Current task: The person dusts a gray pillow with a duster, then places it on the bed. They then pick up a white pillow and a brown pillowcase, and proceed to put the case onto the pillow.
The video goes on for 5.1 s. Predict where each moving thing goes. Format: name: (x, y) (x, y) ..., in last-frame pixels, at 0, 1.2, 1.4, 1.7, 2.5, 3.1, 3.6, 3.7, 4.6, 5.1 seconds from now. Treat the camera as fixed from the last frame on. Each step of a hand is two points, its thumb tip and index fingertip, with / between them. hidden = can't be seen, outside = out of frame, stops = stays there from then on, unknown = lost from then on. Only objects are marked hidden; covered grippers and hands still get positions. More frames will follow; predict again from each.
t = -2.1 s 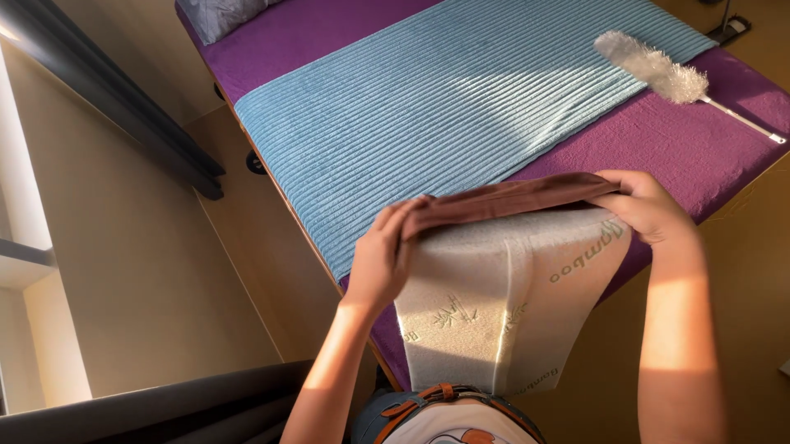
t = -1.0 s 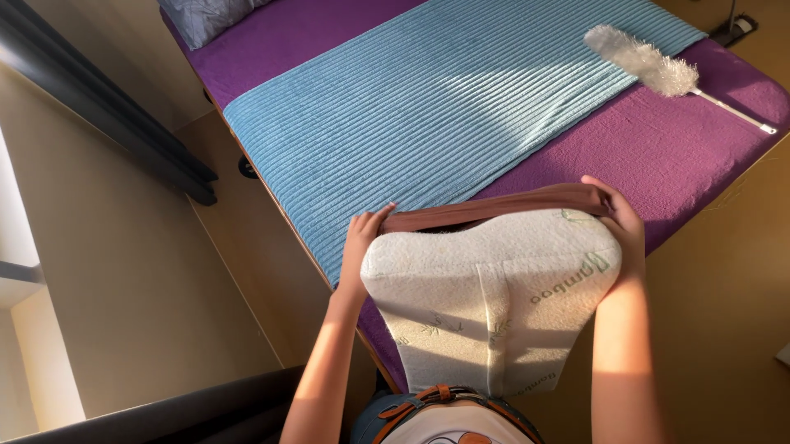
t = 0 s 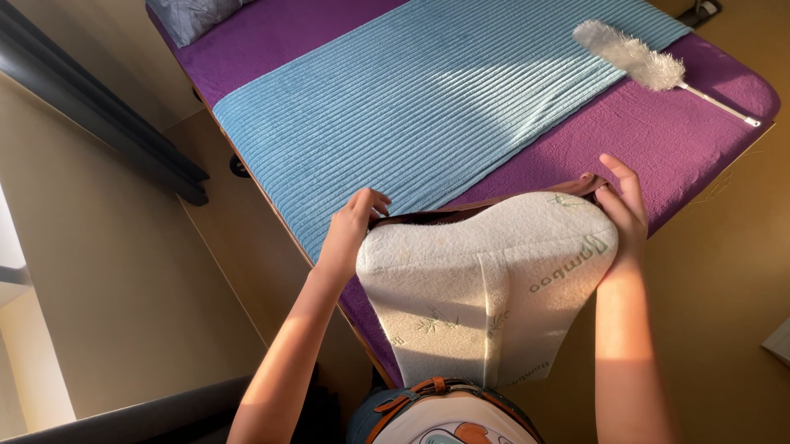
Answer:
white bamboo pillow: (481, 284) (468, 286) (474, 285) (478, 295) (471, 284) (473, 280) (485, 274) (485, 274) (456, 281) (434, 287)
brown pillowcase: (484, 205) (470, 179) (480, 194) (479, 212) (480, 192) (479, 187) (472, 189) (473, 191) (423, 217) (386, 222)
left hand: (390, 216)/(387, 208) (370, 213)/(375, 180) (378, 240)/(378, 211) (357, 269)/(379, 228) (391, 237)/(384, 230) (391, 243)/(396, 241) (400, 251)/(401, 249) (402, 254)/(394, 241) (391, 310)/(403, 295) (352, 305)/(355, 297)
right hand: (597, 188)/(602, 159) (567, 217)/(568, 179) (571, 233)/(572, 196) (623, 265)/(589, 214) (558, 198)/(570, 190) (560, 194)/(579, 204) (418, 275)/(425, 254) (419, 279)/(426, 254) (389, 269)/(388, 239) (464, 232)/(476, 213)

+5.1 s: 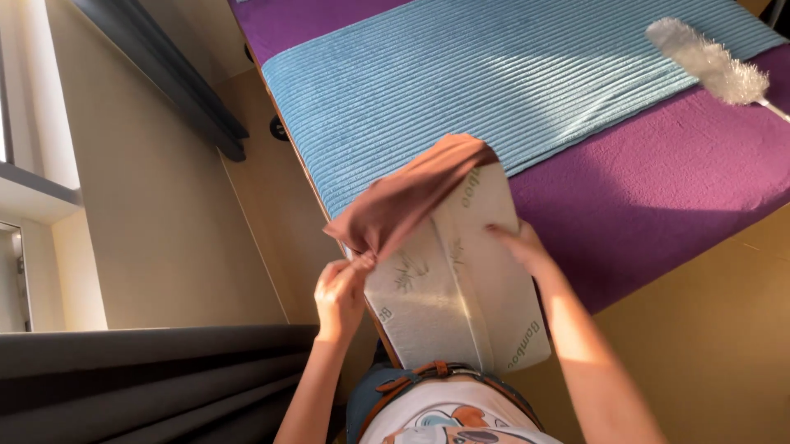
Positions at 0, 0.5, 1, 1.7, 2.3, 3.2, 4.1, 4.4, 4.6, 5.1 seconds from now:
white bamboo pillow: (451, 269) (535, 266) (532, 350) (528, 350) (531, 348) (526, 340) (490, 302) (480, 302) (478, 300) (480, 284)
brown pillowcase: (413, 195) (429, 148) (459, 240) (443, 237) (391, 242) (387, 235) (411, 220) (402, 227) stops
left hand: (367, 271)/(371, 264) (383, 220)/(347, 178) (385, 320)/(386, 302) (406, 230)/(408, 230) (428, 299)/(425, 274) (440, 245)/(445, 226) (417, 251)/(419, 227) (382, 288)/(361, 269) (383, 288)/(362, 278) (371, 291)/(364, 282)
right hand: (490, 220)/(506, 203) (461, 251)/(491, 221) (455, 356)/(442, 320) (453, 374)/(441, 350) (453, 378)/(439, 348) (482, 284)/(489, 254) (486, 253)/(486, 244) (492, 256)/(495, 241) (453, 293)/(449, 277) (399, 311)/(394, 272)

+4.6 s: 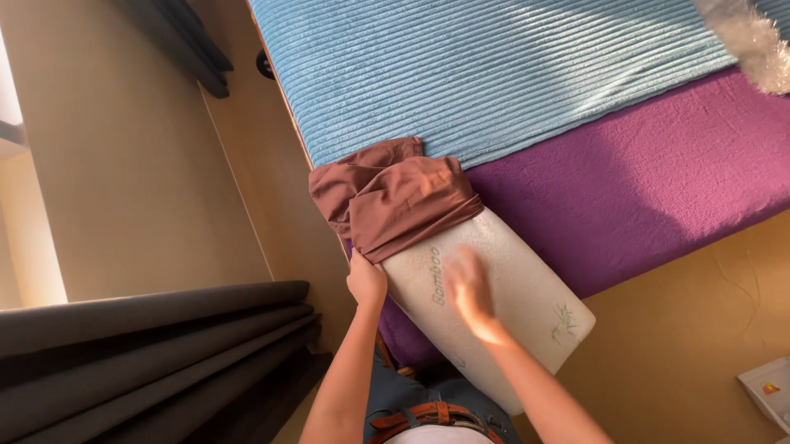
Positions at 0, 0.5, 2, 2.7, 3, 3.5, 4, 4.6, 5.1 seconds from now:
white bamboo pillow: (469, 284) (473, 268) (504, 266) (483, 295) (484, 297) (504, 328) (478, 325) (494, 348) (485, 310)
brown pillowcase: (395, 200) (397, 195) (447, 174) (395, 235) (396, 236) (393, 236) (390, 216) (384, 252) (374, 249)
left hand: (372, 261)/(351, 248) (359, 262)/(352, 251) (431, 265)/(429, 261) (412, 321)/(403, 321) (439, 321)/(407, 291) (449, 289)/(411, 264) (434, 261)/(408, 259) (459, 320)/(446, 323) (490, 303)/(483, 328)
right hand: (445, 276)/(443, 260) (387, 289)/(385, 250) (461, 219)/(477, 191) (437, 321)/(432, 292) (490, 244)/(508, 220) (479, 318)/(494, 278) (435, 315)/(457, 279) (442, 292)/(462, 258) (473, 250)/(469, 240)

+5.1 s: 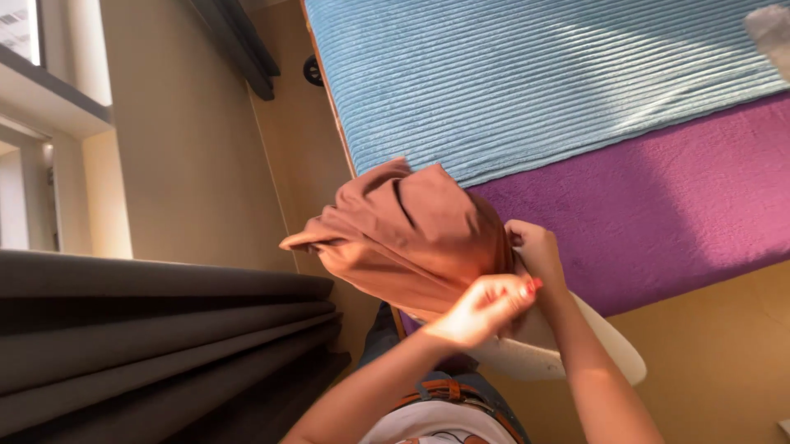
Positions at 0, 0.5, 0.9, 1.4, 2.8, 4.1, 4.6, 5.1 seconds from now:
white bamboo pillow: (518, 302) (495, 264) (493, 266) (482, 289) (494, 281) (505, 250) (501, 250) (491, 253)
brown pillowcase: (413, 237) (428, 208) (427, 209) (418, 182) (386, 208) (441, 195) (431, 201) (434, 201)
left hand: (527, 288)/(519, 314) (428, 278)/(412, 266) (429, 304)/(424, 285) (430, 260)/(413, 231) (470, 244)/(468, 236) (456, 265)/(451, 214) (463, 261)/(454, 211) (430, 273)/(395, 252)
right hand: (507, 247)/(503, 238) (513, 290)/(519, 270) (482, 335)/(490, 286) (517, 312)/(515, 317) (445, 267)/(438, 254) (462, 309)/(478, 265) (452, 294)/(480, 245) (546, 324)/(568, 324)

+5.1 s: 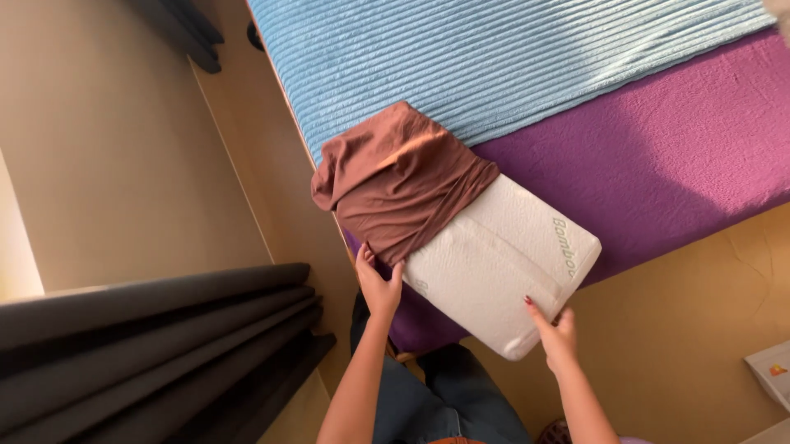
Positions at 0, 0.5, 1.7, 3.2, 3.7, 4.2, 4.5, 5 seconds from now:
white bamboo pillow: (467, 234) (437, 273) (430, 292) (431, 284) (437, 302) (434, 288) (459, 302) (441, 335)
brown pillowcase: (401, 183) (389, 172) (381, 194) (364, 203) (375, 224) (363, 242) (361, 248) (346, 250)
left hand: (403, 261)/(363, 242) (341, 224)/(343, 228) (391, 244)/(382, 240) (411, 275)/(422, 259) (386, 255)/(388, 229) (363, 295)/(355, 259) (368, 262)/(349, 233) (408, 250)/(382, 245)
right hand: (527, 304)/(549, 301) (494, 344)/(480, 337) (406, 279)/(406, 238) (332, 241)/(338, 212) (393, 275)/(388, 244) (486, 251)/(497, 253) (485, 247)/(499, 248) (443, 370)/(458, 369)

